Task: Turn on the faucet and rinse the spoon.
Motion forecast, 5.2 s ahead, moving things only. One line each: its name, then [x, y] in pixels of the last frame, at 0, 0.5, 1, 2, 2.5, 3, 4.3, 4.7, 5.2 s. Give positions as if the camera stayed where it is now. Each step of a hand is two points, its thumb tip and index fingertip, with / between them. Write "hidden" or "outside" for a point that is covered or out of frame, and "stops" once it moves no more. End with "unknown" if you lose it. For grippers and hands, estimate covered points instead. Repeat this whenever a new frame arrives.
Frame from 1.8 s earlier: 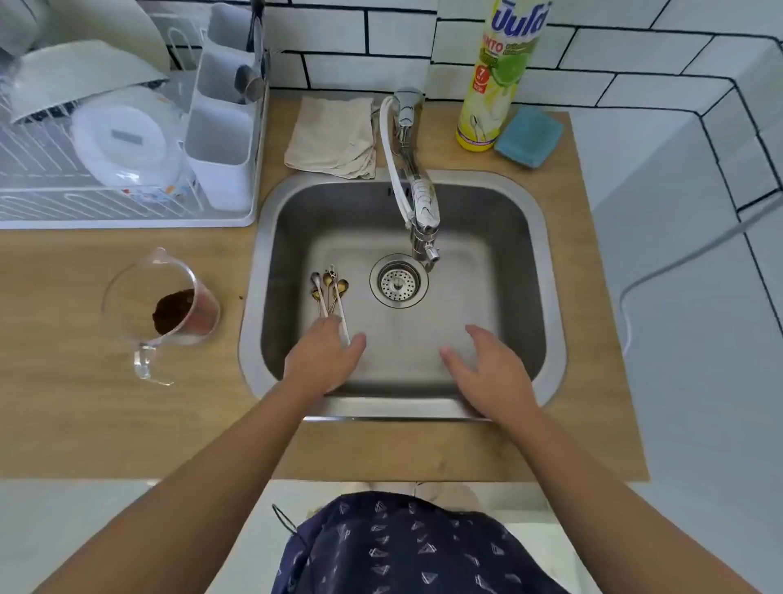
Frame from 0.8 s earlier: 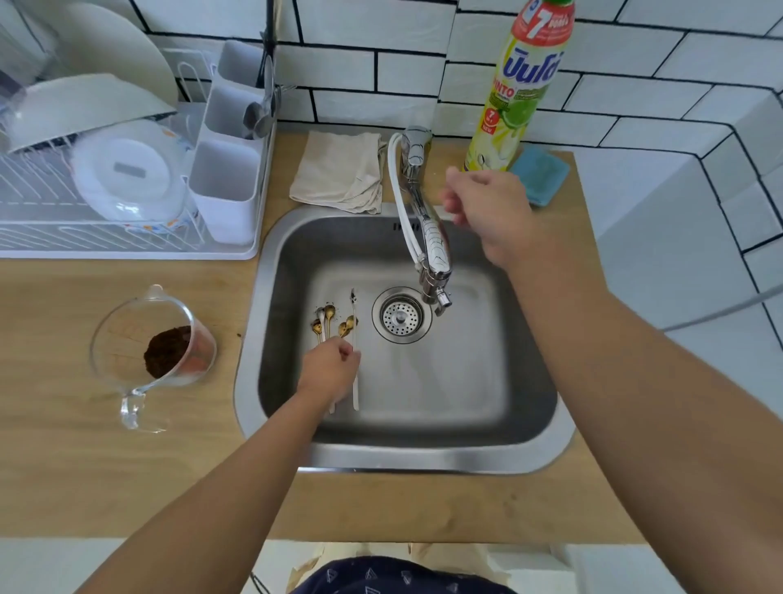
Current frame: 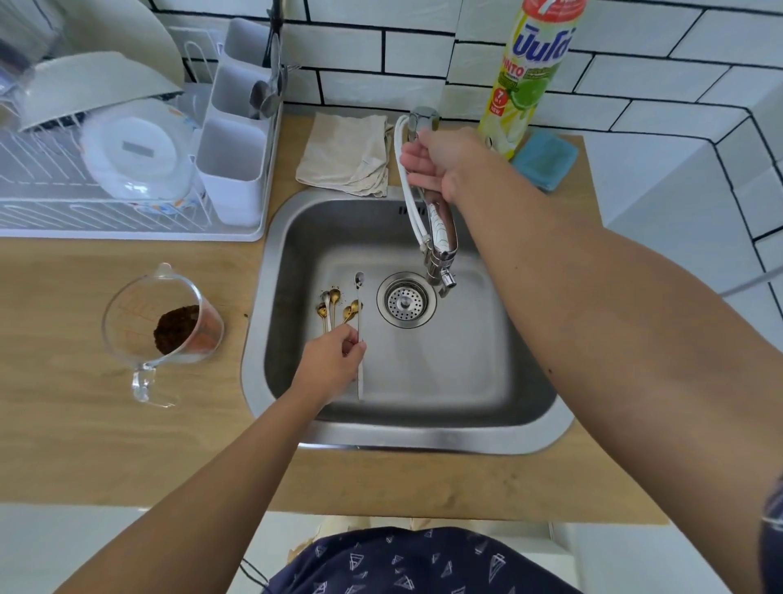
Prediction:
long silver spoon: [360, 336] [366, 336] [392, 334] [396, 339] [400, 341] [401, 339] [406, 332] [403, 334] [399, 332]
left hand: [360, 340]/[358, 346] [368, 340]/[368, 344] [384, 343]/[387, 353] [382, 345]/[386, 358] [386, 340]/[384, 366] [385, 345]/[383, 372] [395, 333]/[391, 366] [391, 332]/[390, 358] [388, 330]/[386, 360]
right hand: [421, 134]/[411, 144] [429, 119]/[420, 138] [408, 315]/[428, 301] [418, 299]/[409, 302] [419, 307]/[416, 302] [418, 310]/[412, 299] [417, 301]/[415, 299] [409, 302]/[411, 293] [419, 295]/[407, 292]

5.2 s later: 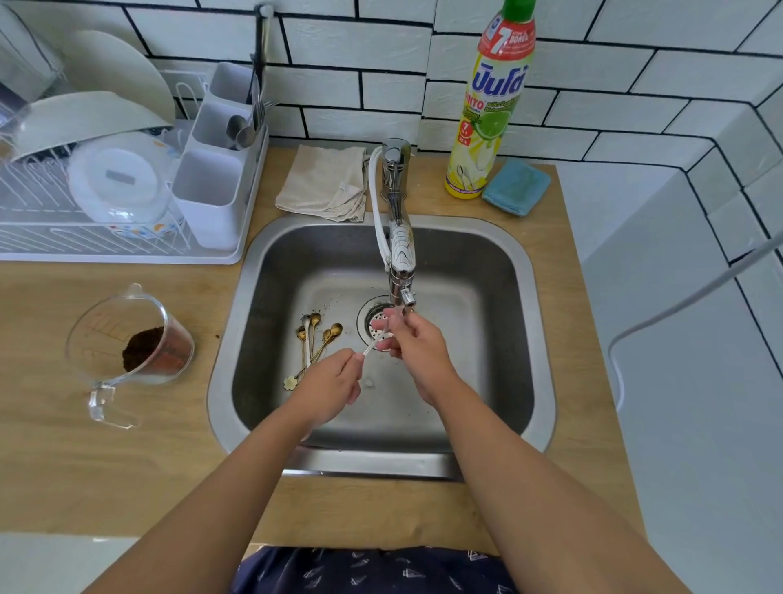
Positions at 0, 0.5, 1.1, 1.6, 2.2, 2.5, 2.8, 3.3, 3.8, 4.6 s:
long silver spoon: [366, 353] [368, 357] [363, 354] [363, 353] [387, 337] [371, 352] [359, 355] stops
left hand: [359, 352]/[358, 382] [362, 355]/[363, 390] [355, 352]/[350, 389] [355, 353]/[346, 392] [367, 346]/[368, 375] [361, 352]/[357, 380] [346, 355]/[340, 387] [347, 356]/[346, 383] stops
right hand: [392, 317]/[380, 313] [388, 322]/[384, 319] [388, 321]/[379, 322] [388, 315]/[377, 321] [377, 332]/[380, 330] [402, 313]/[395, 316] [390, 319]/[387, 318] [395, 317]/[383, 321] [390, 318]/[387, 327] [383, 312]/[382, 322]

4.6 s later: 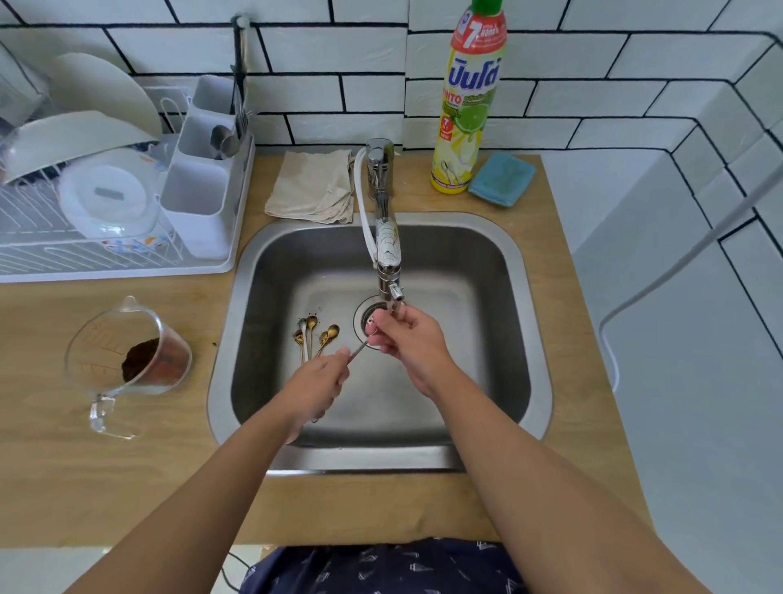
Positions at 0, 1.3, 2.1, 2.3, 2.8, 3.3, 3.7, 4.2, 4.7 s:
long silver spoon: [356, 353] [426, 297] [416, 306] [426, 303] [416, 304] [421, 291] [404, 311] [365, 339] [372, 340]
left hand: [348, 343]/[346, 380] [398, 310]/[395, 334] [401, 316]/[398, 340] [386, 316]/[386, 342] [397, 314]/[392, 338] [393, 306]/[391, 334] [378, 330]/[387, 349] [357, 346]/[356, 365] [364, 336]/[368, 363]
right hand: [376, 310]/[376, 319] [439, 278]/[432, 288] [422, 282]/[424, 293] [439, 278]/[440, 292] [426, 284]/[427, 296] [429, 278]/[428, 284] [404, 302]/[406, 308] [368, 326]/[369, 331] [373, 332]/[366, 332]

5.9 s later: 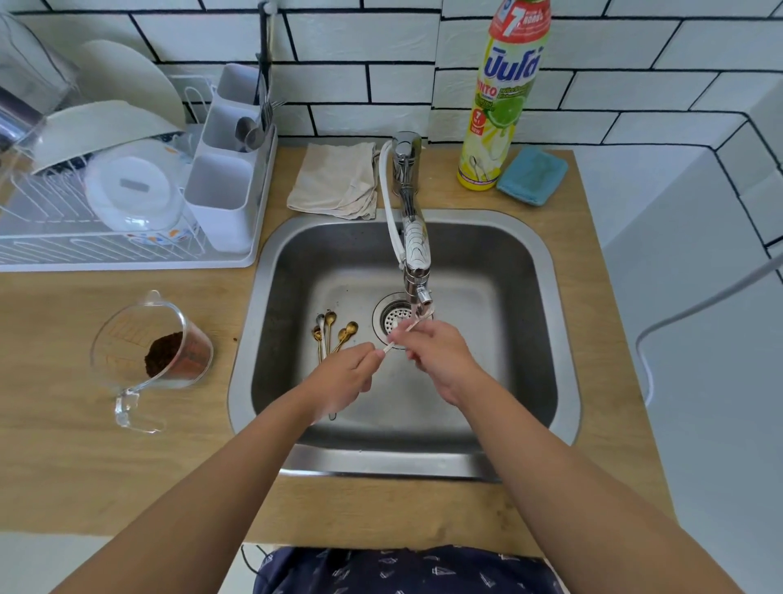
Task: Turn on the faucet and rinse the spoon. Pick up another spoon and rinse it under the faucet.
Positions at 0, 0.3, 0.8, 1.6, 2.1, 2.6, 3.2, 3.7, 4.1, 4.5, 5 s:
long silver spoon: [389, 347] [385, 349] [371, 355] [378, 349] [384, 343] [369, 349] [367, 353] [377, 352] [373, 356] [459, 295] [456, 303]
left hand: [384, 348]/[380, 373] [383, 346]/[378, 372] [355, 365]/[354, 393] [371, 355]/[354, 393] [377, 342]/[367, 371] [357, 346]/[342, 386] [355, 354]/[336, 394] [364, 362]/[349, 399] [362, 360]/[355, 393] [420, 309]/[425, 328] [421, 343]/[413, 353]
right hand: [392, 336]/[393, 335] [401, 323]/[402, 326] [404, 315]/[393, 319] [405, 312]/[397, 316] [427, 299]/[416, 304] [403, 316]/[395, 312] [404, 313]/[393, 311] [402, 313]/[399, 316] [406, 310]/[408, 318] [483, 272]/[468, 285] [447, 292]/[433, 300]

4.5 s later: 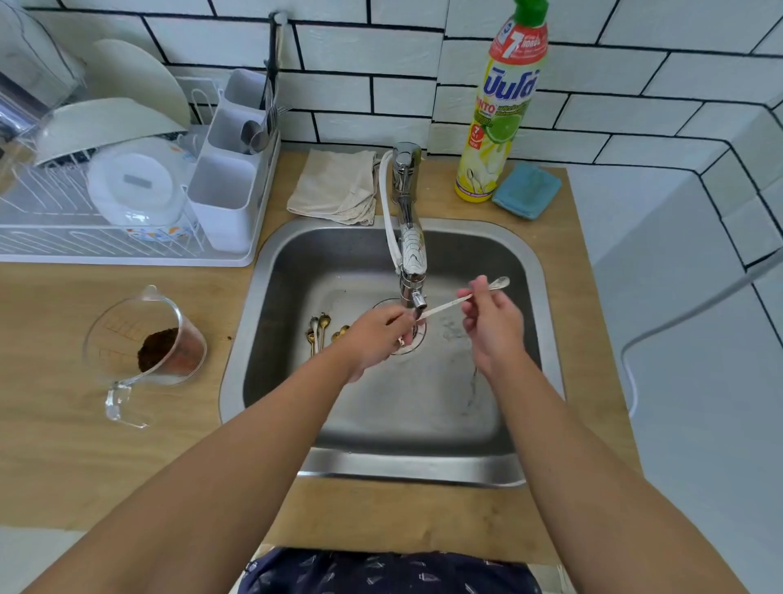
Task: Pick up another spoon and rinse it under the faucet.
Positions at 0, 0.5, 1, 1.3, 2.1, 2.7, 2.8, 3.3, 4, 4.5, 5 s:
long silver spoon: [453, 303] [449, 310] [462, 331] [464, 332] [441, 322] [427, 326] [426, 327] [429, 321] [427, 327] stops
long silver spoon: [317, 350] [317, 350] [317, 350] [323, 330] [381, 353] [377, 354] [382, 357] [382, 360] [376, 359] [379, 360] [375, 354]
left hand: [414, 314]/[418, 333] [413, 348]/[405, 358] [323, 359]/[312, 349] [311, 360]/[306, 351] [386, 353]/[389, 372] [377, 350]/[381, 370] [380, 356]/[384, 376] [384, 346]/[391, 374] [382, 344]/[383, 369] [381, 348]/[381, 373] [379, 351]/[386, 371]
right hand: [477, 281]/[461, 292] [441, 299]/[427, 306] [454, 304]/[441, 312] [455, 306]/[441, 313] [404, 319]/[407, 320] [394, 319]/[393, 321] [391, 323]/[397, 327] [413, 310]/[398, 314] [396, 320]/[395, 323] [394, 323]/[392, 326] [415, 315]/[400, 324]

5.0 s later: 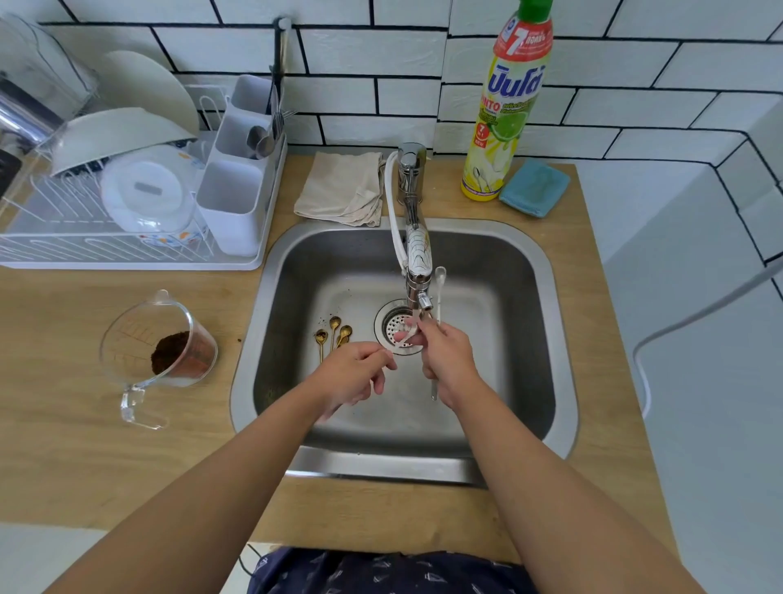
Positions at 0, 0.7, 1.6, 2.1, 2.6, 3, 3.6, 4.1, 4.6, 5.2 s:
long silver spoon: [437, 329] [429, 336] [439, 325] [436, 329] [430, 339] [428, 340] [441, 329] [426, 336] [473, 314] [485, 310]
long silver spoon: [379, 358] [380, 360] [384, 346] [393, 340] [391, 347] [390, 342] [386, 347] [385, 344] [440, 313] [445, 314]
left hand: [386, 352]/[394, 372] [385, 351]/[385, 366] [379, 346]/[386, 363] [374, 333]/[390, 360] [387, 351]/[384, 366] [385, 346]/[380, 359] [378, 349]/[375, 361] [380, 342]/[377, 356] [425, 308]/[430, 338] [421, 334]/[433, 338]
right hand: [422, 316]/[407, 325] [405, 320]/[396, 330] [408, 316]/[399, 325] [411, 318]/[395, 326] [401, 329]/[393, 339] [400, 322]/[393, 334] [414, 318]/[402, 328] [396, 325]/[390, 334] [445, 302]/[438, 314] [457, 299]/[448, 307]

